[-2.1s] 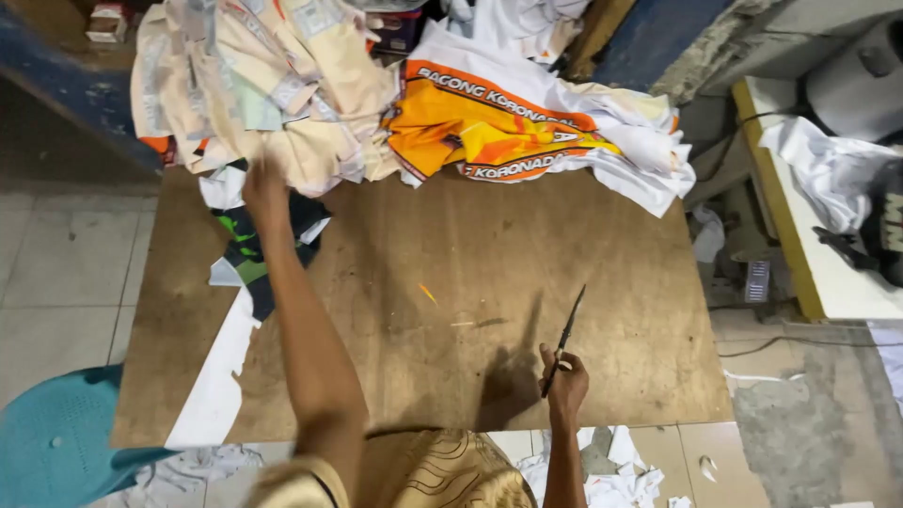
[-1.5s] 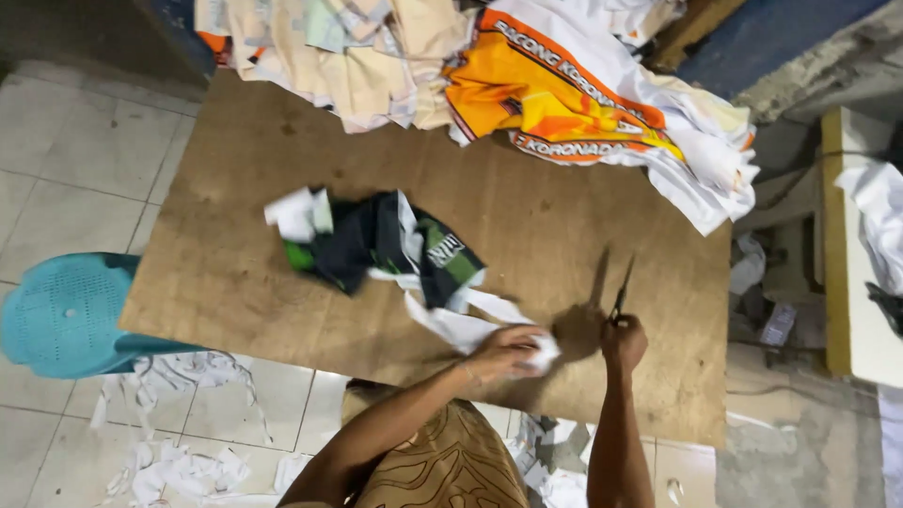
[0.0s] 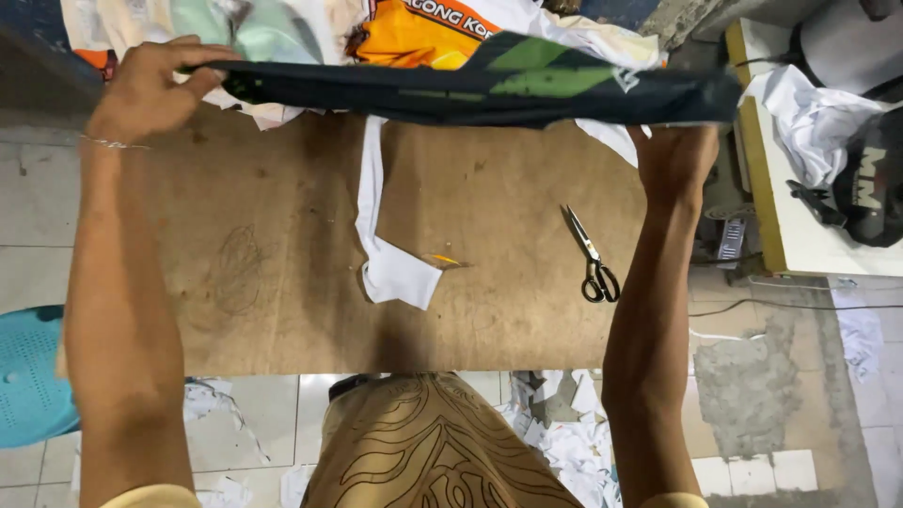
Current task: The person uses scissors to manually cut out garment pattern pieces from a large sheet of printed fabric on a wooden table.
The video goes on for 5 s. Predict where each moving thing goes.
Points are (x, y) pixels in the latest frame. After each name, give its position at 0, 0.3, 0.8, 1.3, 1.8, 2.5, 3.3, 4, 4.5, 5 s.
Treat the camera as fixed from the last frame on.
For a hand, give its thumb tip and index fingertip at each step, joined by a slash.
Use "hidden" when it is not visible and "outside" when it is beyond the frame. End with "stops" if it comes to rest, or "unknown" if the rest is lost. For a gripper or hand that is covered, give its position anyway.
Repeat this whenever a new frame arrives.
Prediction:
black and green jersey panel: (473, 87) (432, 135) (415, 210) (432, 198) (462, 158) (487, 239) (544, 276) (475, 36) (397, 157) (404, 207)
left hand: (212, 69)/(238, 57) (340, 178)/(325, 147) (371, 229)/(370, 234) (414, 170)/(340, 88) (209, 150)/(205, 151) (380, 309)/(375, 310) (402, 262)/(426, 242) unknown
right hand: (641, 106)/(657, 91) (617, 141)/(635, 148) (438, 289)/(440, 275) (405, 167)/(394, 125) (832, 34)/(859, 13) (499, 280)/(514, 268) (791, 357)/(791, 356) (847, 97)/(840, 101) (638, 240)/(621, 216) (586, 309)/(575, 306)

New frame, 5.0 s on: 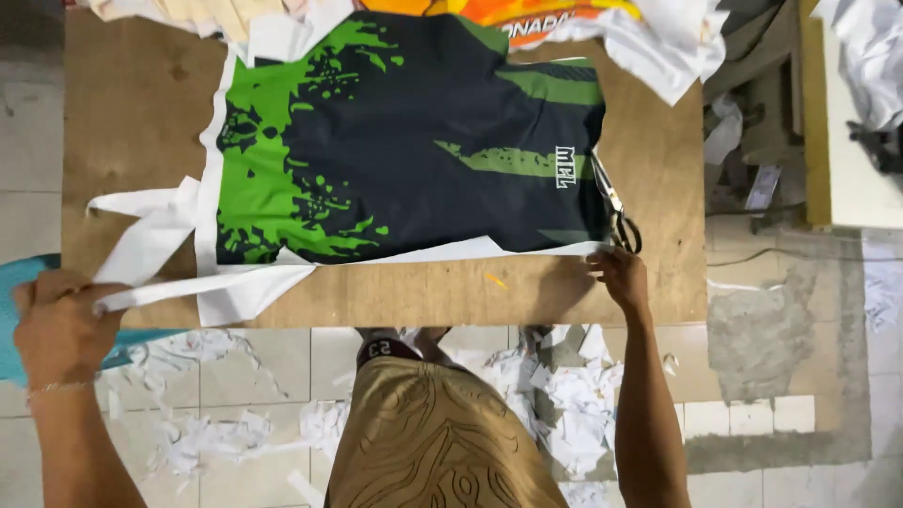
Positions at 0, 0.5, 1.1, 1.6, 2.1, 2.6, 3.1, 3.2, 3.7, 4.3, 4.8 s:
black and green jersey panel: (409, 148) (405, 224) (444, 181) (434, 187) (430, 184) (451, 184) outside (447, 34) (441, 169) (437, 239) (433, 265)
left hand: (115, 308)/(124, 286) (111, 443)/(98, 433) (279, 49)/outside (307, 230)/(302, 227) (222, 183)/(202, 187) (139, 69)/(91, 59) (53, 9)/outside (107, 65)/(70, 42) (255, 213)/(230, 215) (246, 297)/(223, 293) (254, 229)/(245, 212)
right hand: (602, 262)/(591, 258) (598, 316)/(594, 318) (632, 229)/(641, 213) (609, 204)/(630, 190) (586, 245)/(607, 239) (756, 101)/(770, 132) (868, 14)/outside (799, 70)/(814, 53) (621, 204)/(639, 193) (624, 276)/(633, 268) (570, 226)/(583, 202)

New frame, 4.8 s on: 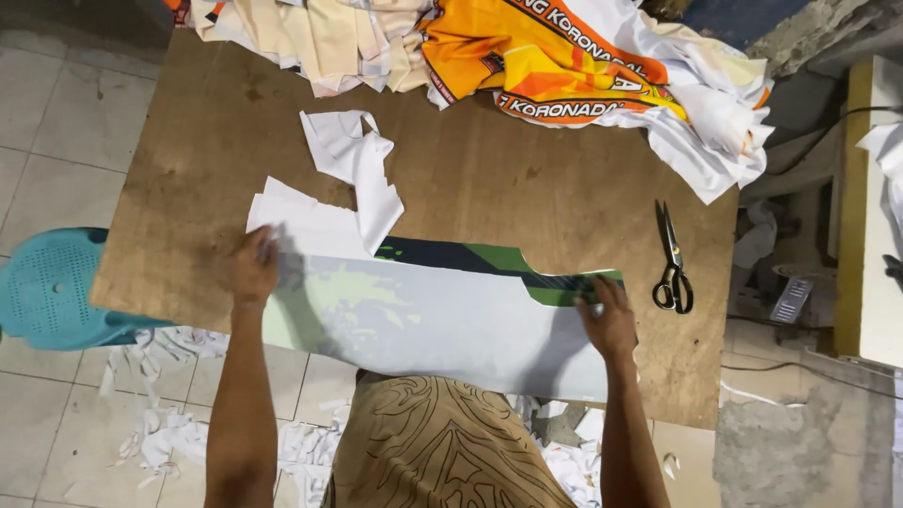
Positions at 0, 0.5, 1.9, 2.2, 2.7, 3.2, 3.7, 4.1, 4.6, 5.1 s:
black and green jersey panel: (437, 313) (459, 300) (457, 290) (455, 289) (452, 288) (450, 287) (452, 287) (448, 279) stops
left hand: (276, 245)/(271, 229) (318, 181)/(318, 164) (314, 149)/(311, 146) (306, 148)/(304, 144) (308, 153)/(303, 150) (303, 151)/(299, 145) (384, 128)/(384, 122) (393, 101)/(395, 86) (310, 139)/(310, 122) (275, 269)/(267, 272)
right hand: (580, 302)/(596, 281) (578, 273)/(587, 262) (572, 261)/(574, 261) (528, 251)/(531, 244) (531, 238)/(531, 240) (502, 237)/(506, 240) (503, 238)/(506, 236) (509, 223)/(515, 219) (501, 231)/(513, 215) (567, 322)/(586, 332)

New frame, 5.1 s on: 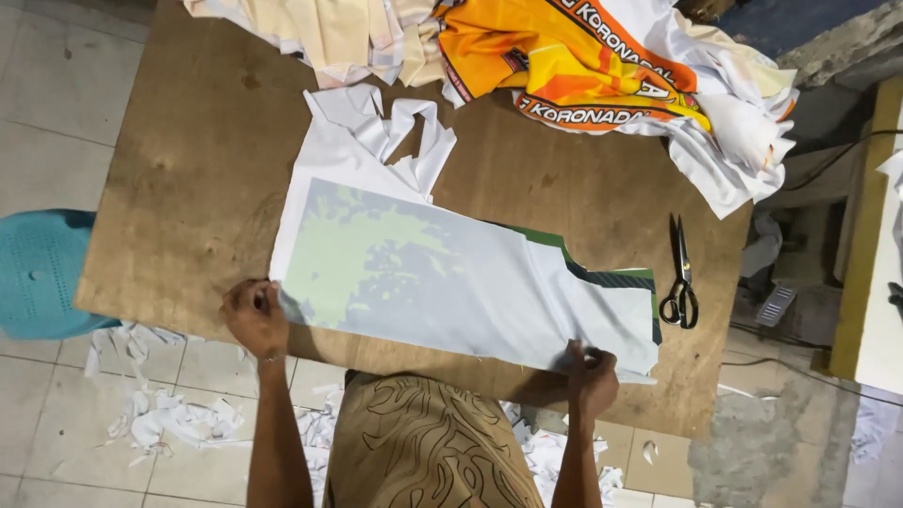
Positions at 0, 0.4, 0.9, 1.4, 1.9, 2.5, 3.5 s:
black-handled scissors: (680, 277) (680, 277) (680, 277) (677, 277) (675, 280) (576, 238) (422, 221)
left hand: (273, 279)/(264, 283) (270, 285)/(259, 284) (281, 241)/(277, 234) (384, 194)/(387, 194) (421, 262)/(408, 234) (407, 259)/(378, 234) (408, 258)/(373, 237)
right hand: (572, 341)/(589, 351) (580, 342)/(588, 348) (623, 316)/(636, 316) (653, 315)/(659, 308) (667, 320)/(674, 306) (590, 266)/(594, 240) (431, 257)/(443, 221)

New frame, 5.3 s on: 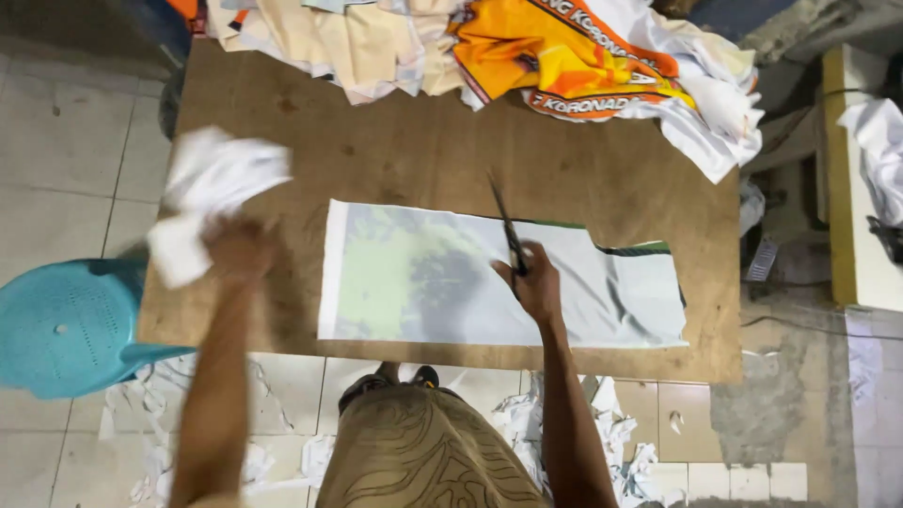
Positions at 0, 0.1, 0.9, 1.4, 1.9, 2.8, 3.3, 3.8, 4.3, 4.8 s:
black-handled scissors: (511, 234) (559, 260) (560, 362) (450, 400) (428, 397) (377, 374) (371, 367) (368, 347) (374, 305) (376, 273)
black and green jersey panel: (487, 279) (487, 279) (541, 274) (538, 279) (536, 281) (522, 275) (516, 285) (509, 285) (508, 280) (513, 286)
large white fabric offcut: (214, 190) (120, 285) hidden hidden hidden hidden hidden hidden hidden hidden
left hand: (268, 219)/(245, 219) (243, 284)/(225, 301) (386, 263)/(383, 262) (371, 228)/(366, 222) (379, 206)/(380, 209) (361, 319)/(347, 319) (360, 326)/(344, 323) (361, 326)/(344, 323) (363, 328)/(345, 324) (360, 328)/(360, 302)
right hand: (495, 260)/(517, 243) (546, 283)/(563, 276) (541, 392)/(564, 377) (427, 430)/(449, 414) (407, 432)/(431, 418) (365, 404)/(368, 409) (349, 393)/(364, 400) (355, 359)/(365, 375) (361, 314)/(368, 335) (368, 279)/(370, 305)

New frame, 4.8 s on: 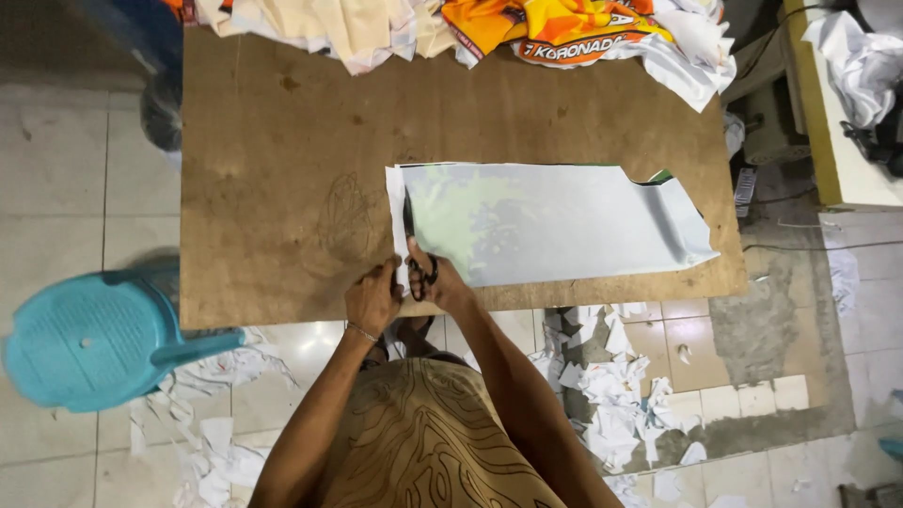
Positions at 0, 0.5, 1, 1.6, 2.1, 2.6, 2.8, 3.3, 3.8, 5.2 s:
black-handled scissors: (412, 231) (412, 215) (480, 210) (675, 279) (656, 259) (636, 247) (630, 255) (661, 229) (697, 204) (759, 199)
black and green jersey panel: (543, 223) (549, 224) (563, 220) (505, 217) (519, 221) outside outside stops
orange and yellow jersey panel: (557, 24) (557, 24) (557, 24) (557, 24) (557, 24) (557, 24) (557, 24) outside (594, 111) (607, 318)
left hand: (401, 289)/(397, 265) (403, 292)/(408, 274) (353, 380)/(344, 382) (427, 212)/(409, 215) (465, 216)/(457, 218) outside outside outside (507, 139)/(497, 146) (331, 163)/(340, 186)
right hand: (407, 236)/(408, 265) (404, 214)/(411, 240) (469, 221)/(481, 237) (671, 275)/(664, 289) (654, 263)/(651, 273) (630, 248)/(629, 261) (622, 251)/(625, 263) (661, 240)/(674, 240) (695, 225)/(704, 217) (769, 257)/(748, 262)

